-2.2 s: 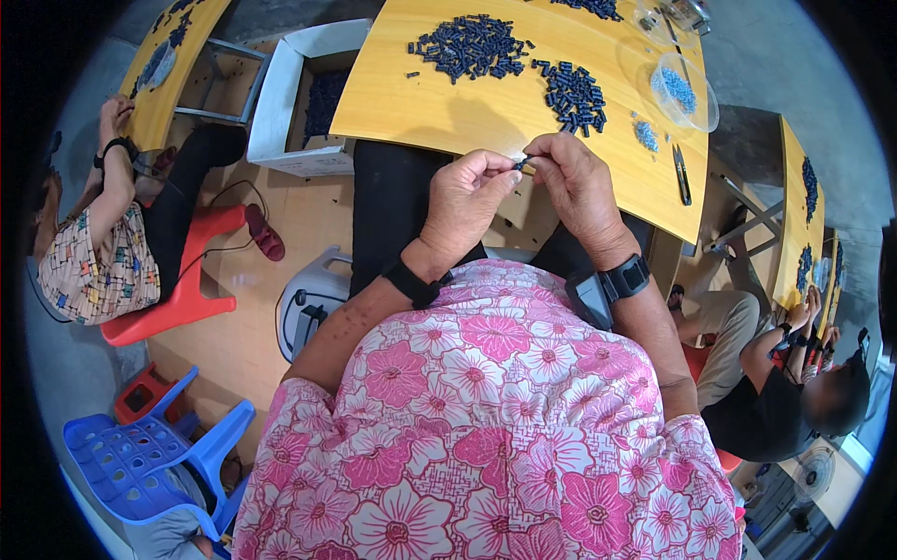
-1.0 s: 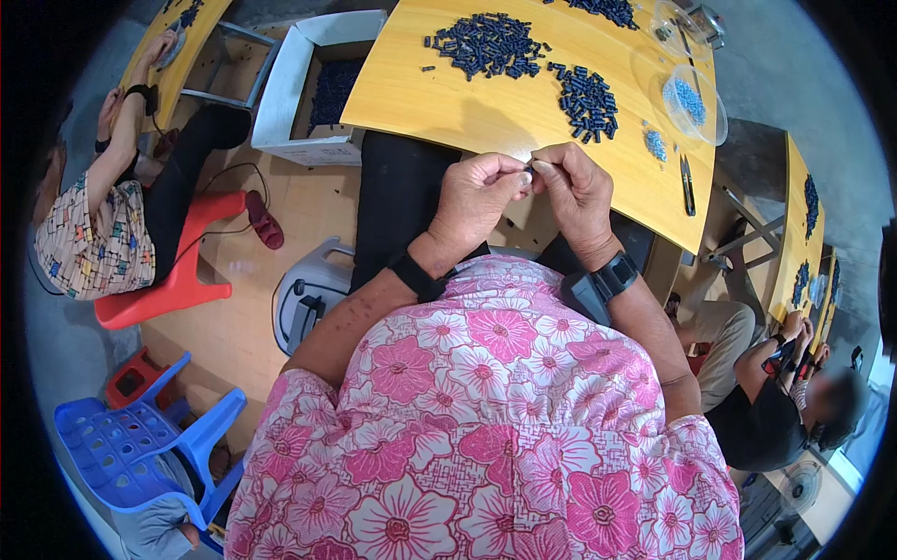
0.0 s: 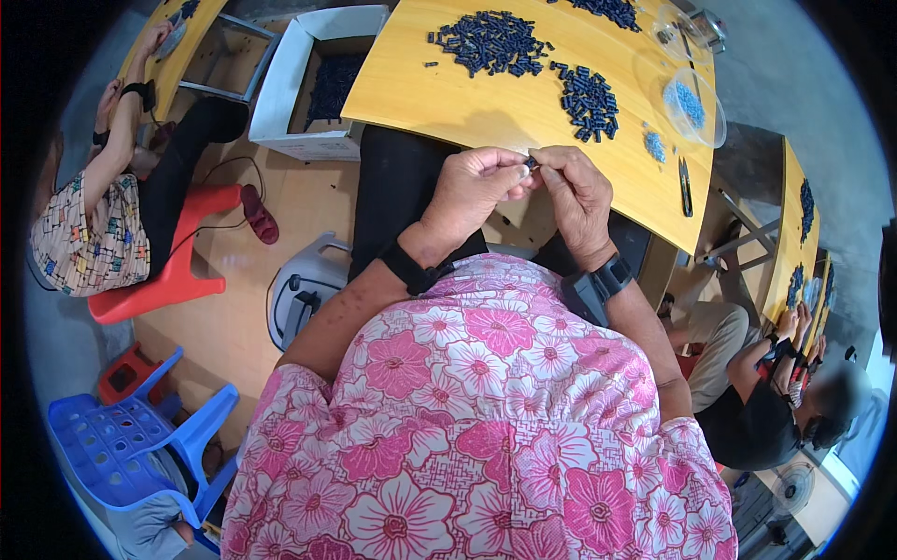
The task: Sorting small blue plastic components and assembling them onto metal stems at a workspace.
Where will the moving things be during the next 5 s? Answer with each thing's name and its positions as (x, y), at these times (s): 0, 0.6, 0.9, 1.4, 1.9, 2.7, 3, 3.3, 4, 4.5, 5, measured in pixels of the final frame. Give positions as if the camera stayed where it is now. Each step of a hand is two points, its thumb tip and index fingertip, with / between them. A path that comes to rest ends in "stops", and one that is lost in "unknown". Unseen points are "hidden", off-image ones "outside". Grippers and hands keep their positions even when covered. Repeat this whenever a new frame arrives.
dark blue plastic sleeve: (531, 164) (522, 153) (514, 137) (518, 138) hidden hidden hidden hidden hidden hidden hidden
left hand: (523, 168)/(529, 166) (514, 157)/(517, 150) (515, 144)/(515, 133) (516, 142)/(516, 135) (526, 144)/(526, 138) (527, 143)/(523, 136) (524, 142)/(520, 128) (524, 138)/(520, 119) (524, 148)/(519, 122) (525, 148)/(521, 122) (528, 143)/(523, 115)
right hand: (550, 173)/(539, 156) (540, 165)/(535, 150) (536, 159)/(533, 141) (534, 156)/(527, 143) (539, 138)/(541, 147) (526, 73)/(523, 58) (499, 74)/(499, 60) (484, 82)/(490, 70) (476, 87)/(485, 75) (476, 91)/(483, 79) (471, 93)/(482, 87)

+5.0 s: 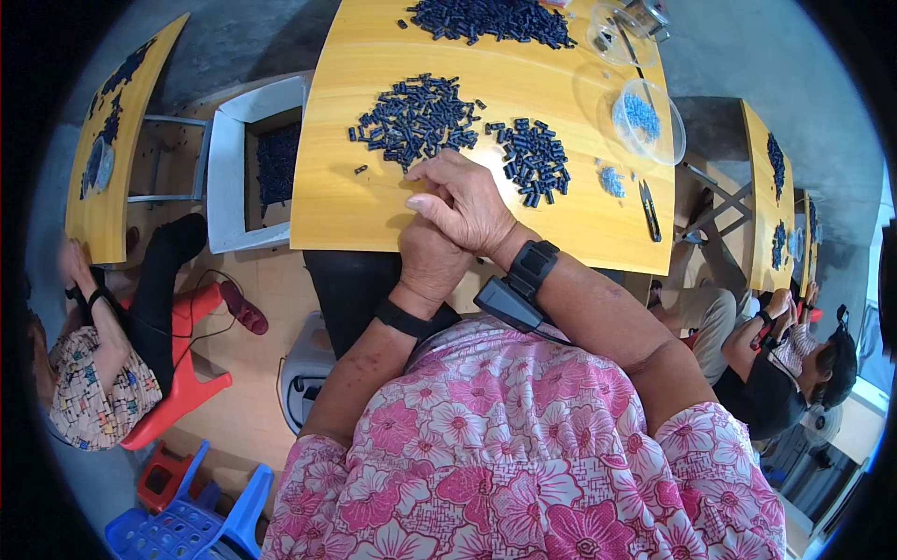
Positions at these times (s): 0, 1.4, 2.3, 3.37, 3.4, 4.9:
dark blue plastic sleeve: hidden (499, 224) (702, 245) hidden hidden hidden
left hand: (479, 224)/(467, 195) (484, 217)/(500, 223) (502, 233)/(507, 227) (467, 230)/(471, 227) stops
right hand: (407, 205)/(418, 181) (497, 247)/(492, 214) (699, 253)/(703, 239) (546, 205)/(542, 197) (541, 202)/(538, 194) (534, 218)/(538, 202)

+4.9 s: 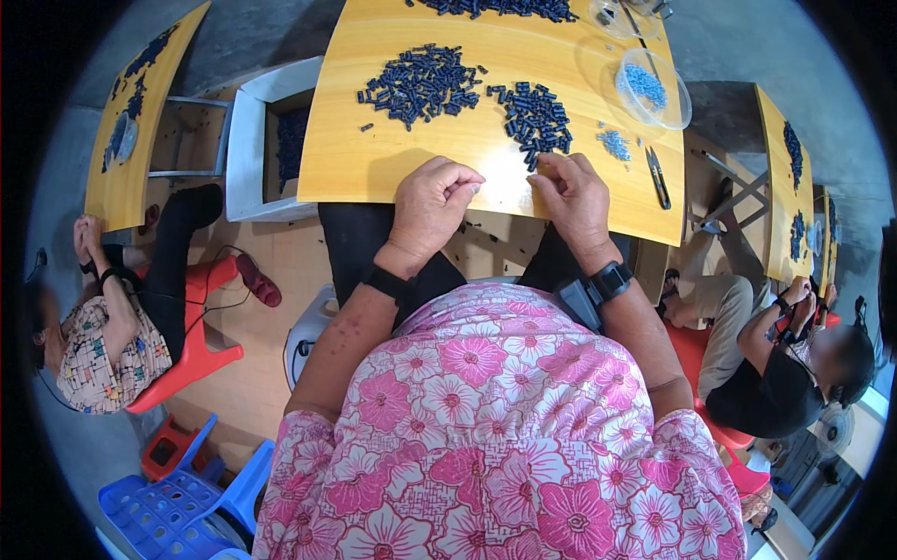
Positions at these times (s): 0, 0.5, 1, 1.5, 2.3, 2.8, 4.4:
dark blue plastic sleeve: (531, 167) (525, 164) (527, 169) (526, 177) (514, 185) (514, 192) (491, 182)
left hand: (470, 187)/(475, 182) (471, 185)/(475, 181) (471, 185)/(474, 180) (493, 198)/(497, 186) (510, 196)/(509, 186) (508, 199)/(509, 194) (489, 190)/(489, 183)
right hand: (538, 180)/(543, 165) (536, 176)/(540, 164) (536, 178)/(530, 169) (528, 188)/(527, 177) (522, 198)/(523, 190) (519, 201)/(514, 188) (628, 180)/(627, 174)

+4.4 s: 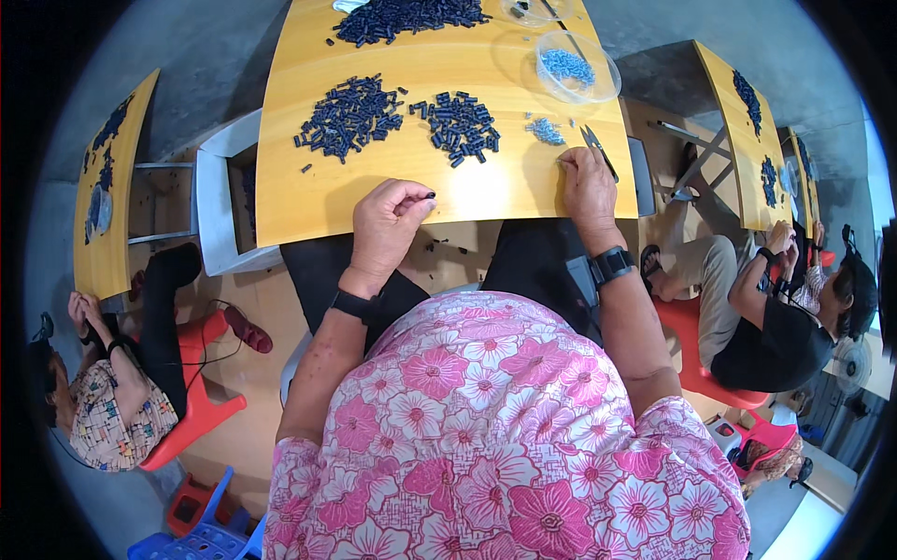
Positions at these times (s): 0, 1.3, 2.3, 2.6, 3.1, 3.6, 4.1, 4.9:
small metal stem with light blue tip: hidden (509, 155) (501, 153) (498, 156) (450, 186) hidden hidden hidden
right hand: (570, 163)/(568, 158) (514, 157)/(507, 151) (513, 158)/(501, 145) (508, 157)/(498, 149) (461, 183)/(452, 177) (449, 193)/(440, 188) (448, 191)/(440, 185) (451, 199)/(438, 187)

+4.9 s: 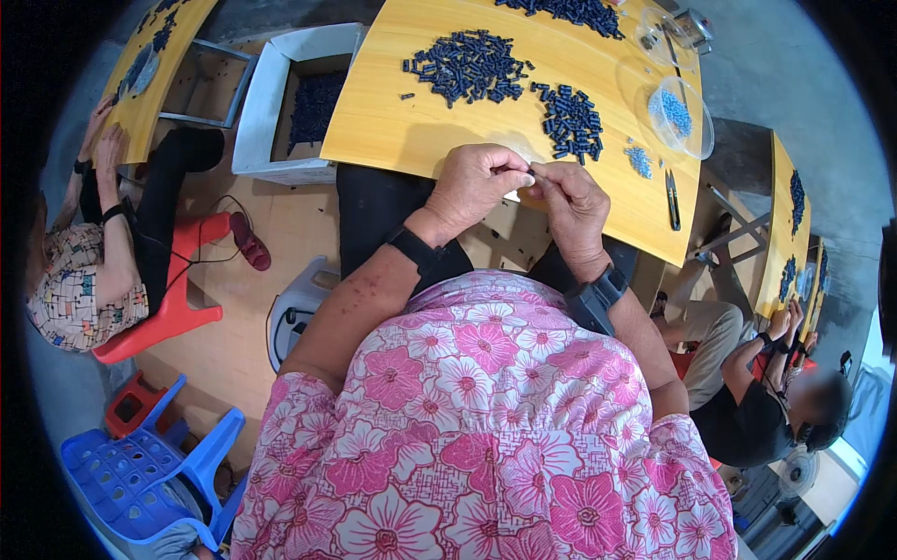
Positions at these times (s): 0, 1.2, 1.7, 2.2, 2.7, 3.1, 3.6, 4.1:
dark blue plastic sleeve: (531, 172) hidden hidden (522, 218) (560, 257) (554, 254) stops
dark blue plastic sleeve: (406, 95) hidden hidden (541, 212) (576, 250) (563, 249) stops
left hand: (526, 180)/(522, 176) (480, 189)/(487, 174) (487, 185)/(488, 169) (514, 228)/(517, 223) (553, 266)/(556, 260) (550, 262)/(552, 255) (543, 259)/(544, 253) (545, 260)/(544, 252)
right hand: (541, 186)/(534, 169) (414, 103)/(409, 100) (420, 111)/(409, 103) (549, 214)/(535, 200) (581, 252)/(572, 234) (572, 251)/(565, 233) stops

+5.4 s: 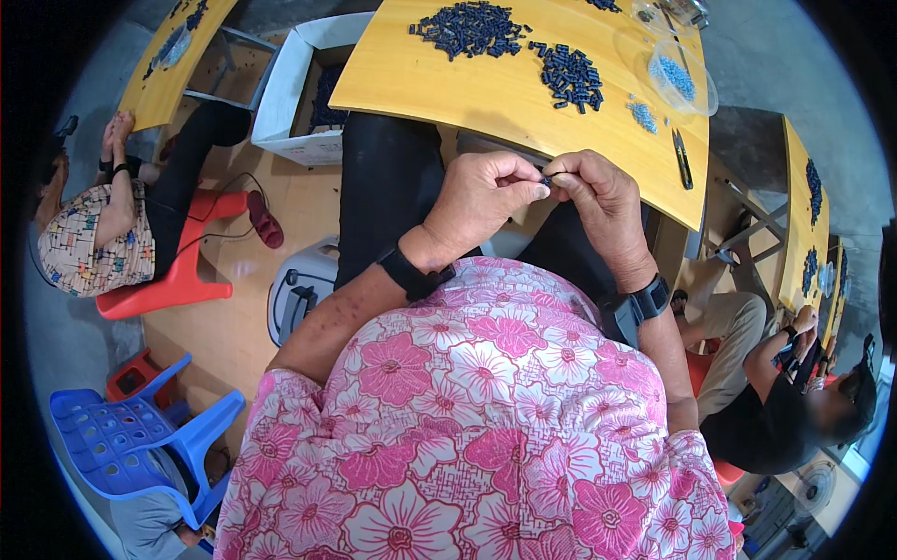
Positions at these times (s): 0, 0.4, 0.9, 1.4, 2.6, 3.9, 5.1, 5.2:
left hand: (540, 190)/(537, 188) (539, 191)/(535, 190) (528, 179)/(533, 176) (532, 184)/(535, 185) (520, 146)/(520, 139) (507, 129)/(499, 116) (506, 129)/(498, 103) (506, 129)/(497, 102)
right hand: (559, 184)/(553, 173) (552, 192)/(545, 172) (553, 181)/(539, 155) (551, 185)/(539, 158) (537, 144)/(533, 133) (461, 76)/(460, 61) (447, 100)/(452, 85) (447, 102)/(453, 86)

